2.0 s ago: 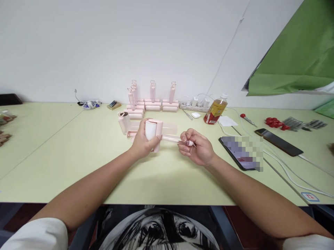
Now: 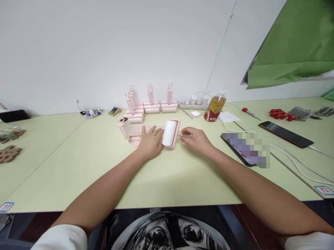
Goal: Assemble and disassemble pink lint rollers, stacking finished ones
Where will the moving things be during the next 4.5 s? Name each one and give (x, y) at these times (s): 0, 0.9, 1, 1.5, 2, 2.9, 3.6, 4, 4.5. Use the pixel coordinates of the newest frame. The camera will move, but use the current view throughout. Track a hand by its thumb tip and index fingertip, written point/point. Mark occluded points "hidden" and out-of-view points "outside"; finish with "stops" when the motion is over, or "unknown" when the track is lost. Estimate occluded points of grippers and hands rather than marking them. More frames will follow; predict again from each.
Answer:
pink lint roller: (173, 135) (172, 135) (172, 135) (169, 137) (168, 135) (176, 118) (167, 108) stops
clear roller cover: (160, 130) (157, 129) (157, 129) (158, 130) (164, 132) (172, 121) (167, 114) stops
white adhesive roll: (126, 126) (126, 126) (126, 126) (126, 126) (126, 126) (126, 126) (126, 126) (124, 119) (145, 101)
right hand: (181, 138)/(181, 135) (180, 140)/(181, 139) (180, 141)/(181, 140) (177, 143)/(178, 141) (176, 143)/(177, 142) (175, 118)/(178, 115) (171, 107)/(173, 103) (168, 132)/(167, 127) (170, 133)/(169, 130)

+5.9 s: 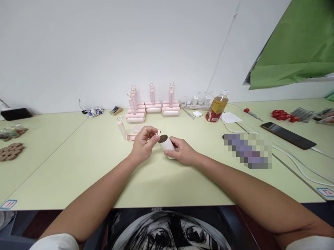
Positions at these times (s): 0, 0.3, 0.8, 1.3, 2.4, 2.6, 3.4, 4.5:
white adhesive roll: (168, 146) (166, 146) (168, 147) (168, 145) (169, 145) (170, 143) (176, 143) (169, 137)
pink round end cap: (158, 133) (159, 135) (164, 137) (164, 135) (166, 134) (168, 131) hidden hidden
pink round end cap: hidden hidden hidden hidden hidden hidden (159, 145) (155, 134)
left hand: (158, 134)/(157, 130) (157, 133)/(158, 131) (162, 139)/(160, 138) (167, 146)/(156, 124) (162, 144)/(161, 127) (143, 133)/(143, 131) (160, 148)/(157, 151) (156, 134)/(151, 140)
right hand: (164, 152)/(165, 147) (164, 154)/(165, 148) (163, 152)/(165, 147) (163, 148)/(168, 147) (165, 147)/(168, 145) (166, 145)/(167, 138) (172, 136)/(175, 131) (174, 133)/(177, 135)

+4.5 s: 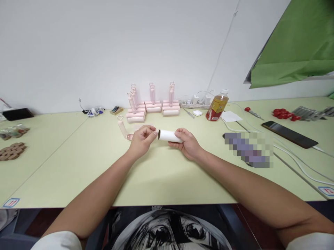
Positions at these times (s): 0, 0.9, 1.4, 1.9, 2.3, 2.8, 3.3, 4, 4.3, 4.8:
white adhesive roll: (170, 136) (170, 137) (173, 133) (170, 129) (175, 132) (172, 135) (171, 136) (165, 145) (164, 147) (165, 149)
pink round end cap: (156, 133) (159, 132) (163, 128) (158, 126) hidden hidden hidden hidden hidden hidden
pink roller frame: (130, 137) (130, 137) (130, 137) (130, 137) (130, 137) (137, 138) (140, 139) (152, 145) (155, 148) (157, 149)
left hand: (156, 132)/(151, 139) (162, 136)/(155, 141) (166, 142)/(160, 124) (162, 141)/(156, 123) (165, 145)/(166, 130) (144, 138)/(149, 137) (147, 141)/(144, 143) (155, 132)/(156, 128) (157, 133)/(158, 131) (161, 134)/(162, 132)
right hand: (174, 132)/(177, 133) (174, 133)/(173, 133) (178, 130)/(176, 130) (181, 132)/(175, 124) (185, 127)/(173, 127) (180, 129)/(172, 129) (179, 129)/(170, 131) (173, 132)/(156, 147) (172, 133)/(153, 149) (170, 134)/(156, 149)

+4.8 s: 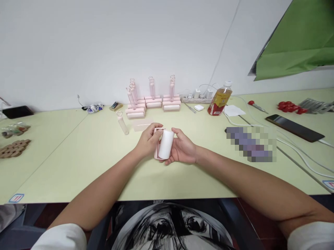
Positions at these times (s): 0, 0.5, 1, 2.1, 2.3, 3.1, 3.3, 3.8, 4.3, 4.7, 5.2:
white adhesive roll: (166, 144) (170, 147) (173, 147) (168, 149) (170, 138) (173, 131) (173, 131) (169, 131) stops
pink roller frame: (157, 144) (162, 147) (164, 149) (162, 150) (165, 141) (170, 137) (171, 137) (165, 135) stops
clear pink roller handle: (123, 125) (123, 125) (123, 125) (123, 125) (123, 125) (122, 120) (120, 119) (156, 141) (169, 149) (169, 136) (169, 147)
pink handle cap with loop: (120, 115) (120, 115) (120, 115) (120, 115) (120, 115) (135, 120) (139, 121) (147, 124) (153, 127) (163, 133) (163, 146)
left hand: (161, 130)/(163, 127) (164, 131)/(166, 131) (166, 134)/(170, 132) (172, 144)/(170, 132) (157, 130)/(153, 119) (127, 118)/(115, 107) (122, 117)/(114, 109) (151, 121)/(150, 124) (158, 122)/(155, 127) (165, 130)/(160, 134) (164, 146)/(157, 152)
right hand: (170, 129)/(156, 145) (173, 127)/(157, 144) (171, 131)/(160, 142) (169, 131)/(157, 142) (166, 138)/(165, 137) (173, 136)/(173, 130) (173, 136)/(173, 130) (171, 141)/(162, 135) (167, 153)/(165, 147) (166, 141)/(166, 140) (167, 151)/(166, 148)

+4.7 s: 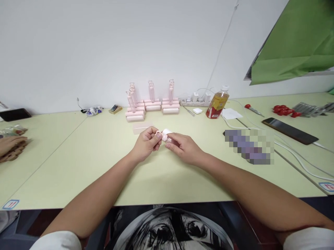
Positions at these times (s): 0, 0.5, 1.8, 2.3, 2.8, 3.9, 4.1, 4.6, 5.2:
white adhesive roll: (168, 133) (168, 133) (168, 133) (169, 134) (182, 123) (178, 128) (178, 130) (175, 112) (165, 129)
pink roller frame: (165, 138) (165, 138) (165, 138) (171, 143) (177, 126) (173, 132) (173, 133) (174, 120) (170, 134)
clear pink roller handle: (168, 140) (169, 150) (170, 138) (165, 139) (162, 133) (161, 135) (161, 138) (164, 130) (181, 149)
pink handle cap with loop: (162, 136) (163, 149) (157, 138) hidden hidden hidden hidden hidden (191, 161)
left hand: (165, 133)/(160, 137) (164, 149)/(157, 155) (160, 142)/(161, 138) (162, 143)/(161, 142) (158, 138)/(159, 138) (159, 140)/(161, 135) (159, 141)/(160, 135) (167, 136)/(167, 132) (141, 132)/(140, 123)
right hand: (166, 145)/(165, 143) (166, 154)/(166, 151) (171, 142)/(170, 139) (172, 137)/(173, 129) (181, 125)/(179, 122) (175, 132)/(177, 125) (174, 134)/(176, 127) (176, 130)/(169, 131) (171, 139)/(170, 142)

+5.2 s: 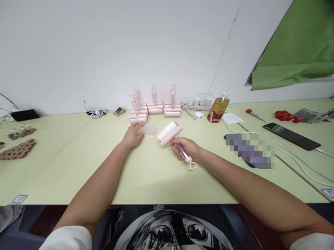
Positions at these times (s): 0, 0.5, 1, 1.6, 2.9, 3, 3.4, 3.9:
white adhesive roll: (167, 131) (164, 136) (164, 137) (164, 137) (165, 130) (166, 126) (171, 119) (173, 119)
pink roller frame: (172, 136) (169, 141) (168, 141) (168, 142) (165, 128) (165, 124) (171, 117) (173, 117)
clear pink roller handle: (182, 151) (181, 153) (181, 155) (181, 155) (173, 126) (173, 120) (174, 104) (176, 104)
pink handle cap with loop: (192, 163) (193, 166) (192, 168) (192, 167) (180, 122) (178, 113) (175, 94) (177, 94)
clear roller cover: (148, 130) (151, 130) (159, 131) (164, 136) (163, 132) (164, 127) (169, 120) (171, 120)
left hand: (143, 134)/(143, 126) (148, 132)/(146, 128) (155, 134)/(156, 130) (158, 140)/(160, 134) (161, 133)/(157, 128) (160, 132)/(155, 127) (163, 139)/(161, 136) (162, 140)/(162, 137)
right hand: (172, 141)/(171, 144) (170, 145)/(170, 149) (170, 145)/(169, 150) (171, 145)/(170, 149) (166, 130)/(170, 131) (167, 124)/(171, 126) (175, 112)/(177, 113) (176, 114)/(179, 114)

